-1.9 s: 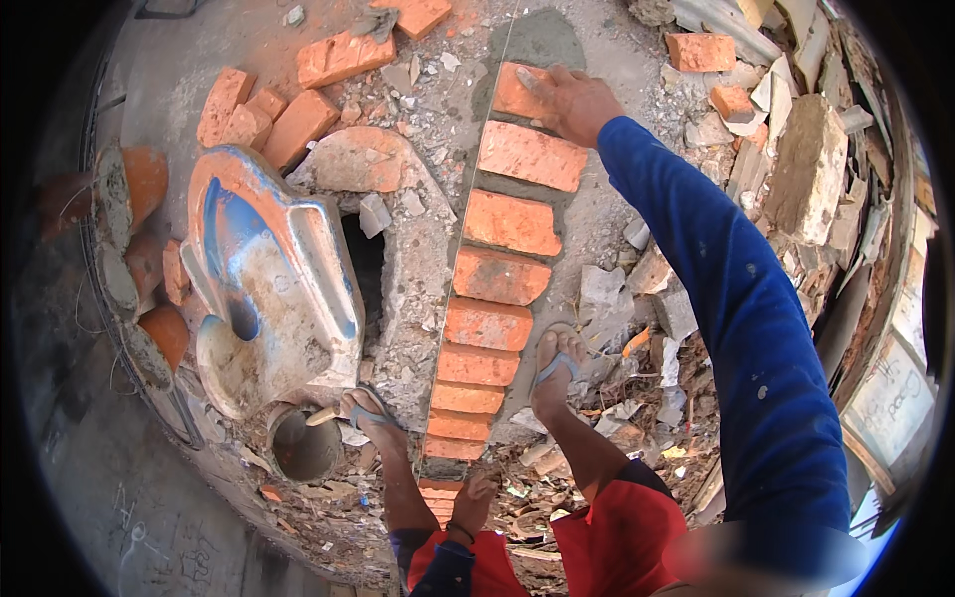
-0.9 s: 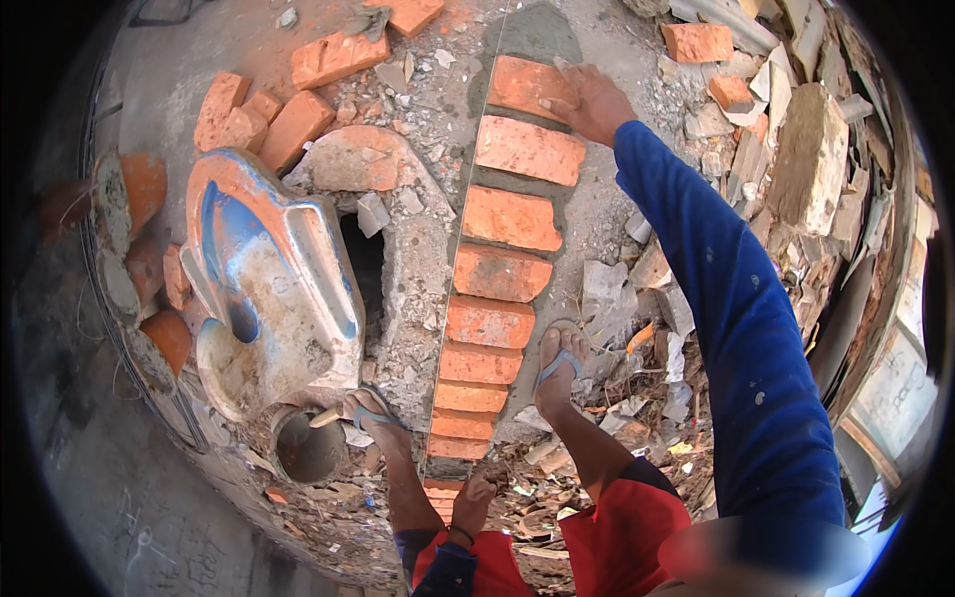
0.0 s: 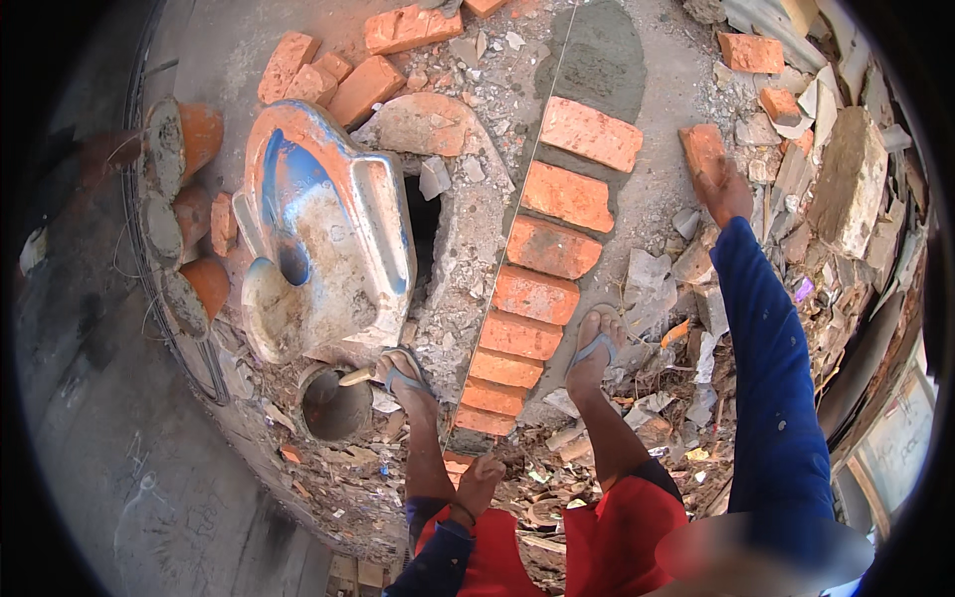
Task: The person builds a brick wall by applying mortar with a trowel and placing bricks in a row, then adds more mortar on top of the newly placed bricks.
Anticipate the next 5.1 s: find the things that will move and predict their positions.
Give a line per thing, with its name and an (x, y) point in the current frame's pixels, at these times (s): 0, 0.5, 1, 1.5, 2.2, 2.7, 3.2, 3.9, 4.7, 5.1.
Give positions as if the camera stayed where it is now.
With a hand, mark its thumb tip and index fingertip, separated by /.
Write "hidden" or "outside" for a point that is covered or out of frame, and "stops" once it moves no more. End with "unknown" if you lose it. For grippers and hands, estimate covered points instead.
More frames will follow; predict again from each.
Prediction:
trowel with wooden handle: (342, 382) (342, 382) (337, 378) (651, 175) (662, 100) (693, 117) (677, 110) (704, 84) (686, 39) (654, 64)
left hand: (504, 469)/(497, 456) (390, 456)/(390, 449) (368, 507)/(371, 498) (420, 537)/(400, 516) (448, 531)/(410, 518) (439, 537)/(407, 524) (442, 536)/(406, 523) (447, 534)/(412, 520) (455, 527)/(417, 516) (459, 526)/(420, 515)
right hand: (704, 173)/(725, 157) (430, 398)/(430, 384) (362, 388)/(362, 382) (656, 280)/(677, 255) (698, 173)/(702, 150) (703, 178)/(701, 174) (695, 160)/(675, 160) (712, 141)/(705, 135) (699, 94)/(709, 91) (707, 112)/(709, 93)

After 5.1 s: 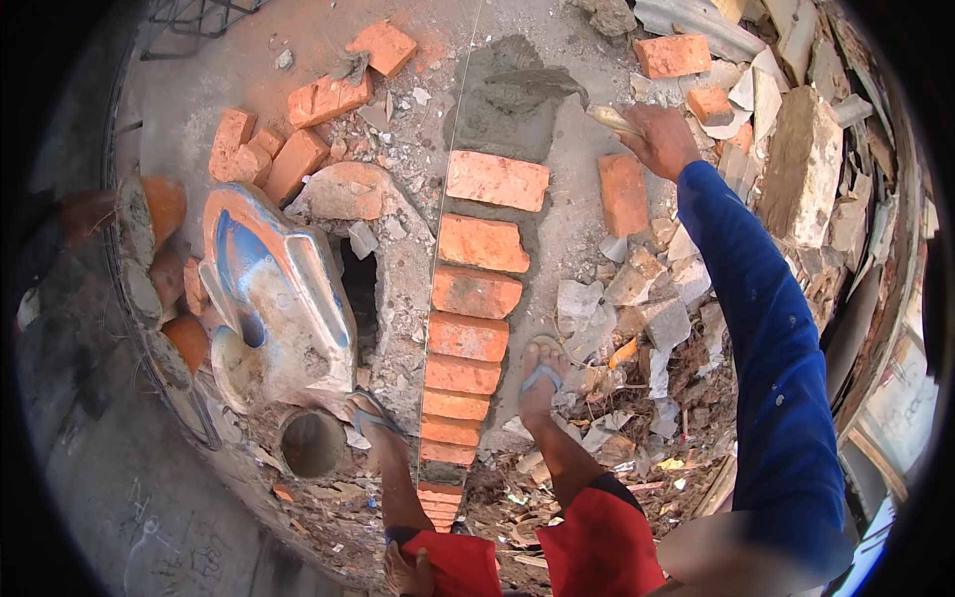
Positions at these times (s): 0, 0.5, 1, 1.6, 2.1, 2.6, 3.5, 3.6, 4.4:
red clay brick: (624, 194) (624, 194) (624, 194) (629, 184) (513, 116) stops
trowel with wooden handle: (561, 93) (566, 120) (527, 273) (445, 472) (465, 478) (463, 472) (460, 470) stops
left hand: (427, 549)/(393, 539) (426, 553)/(392, 541) (527, 434)/(515, 406) (478, 503)/(485, 498) (490, 520)/(495, 515) (489, 514)/(493, 509) (489, 509)/(493, 504) (489, 509)/(492, 503) (483, 507)/(485, 501)
right hand: (622, 131)/(624, 110) (622, 170)/(623, 149) (583, 361)/(590, 326) (619, 200)/(646, 180) (536, 141)/(522, 99) (532, 140)/(512, 107) (518, 135)/(495, 109) stops

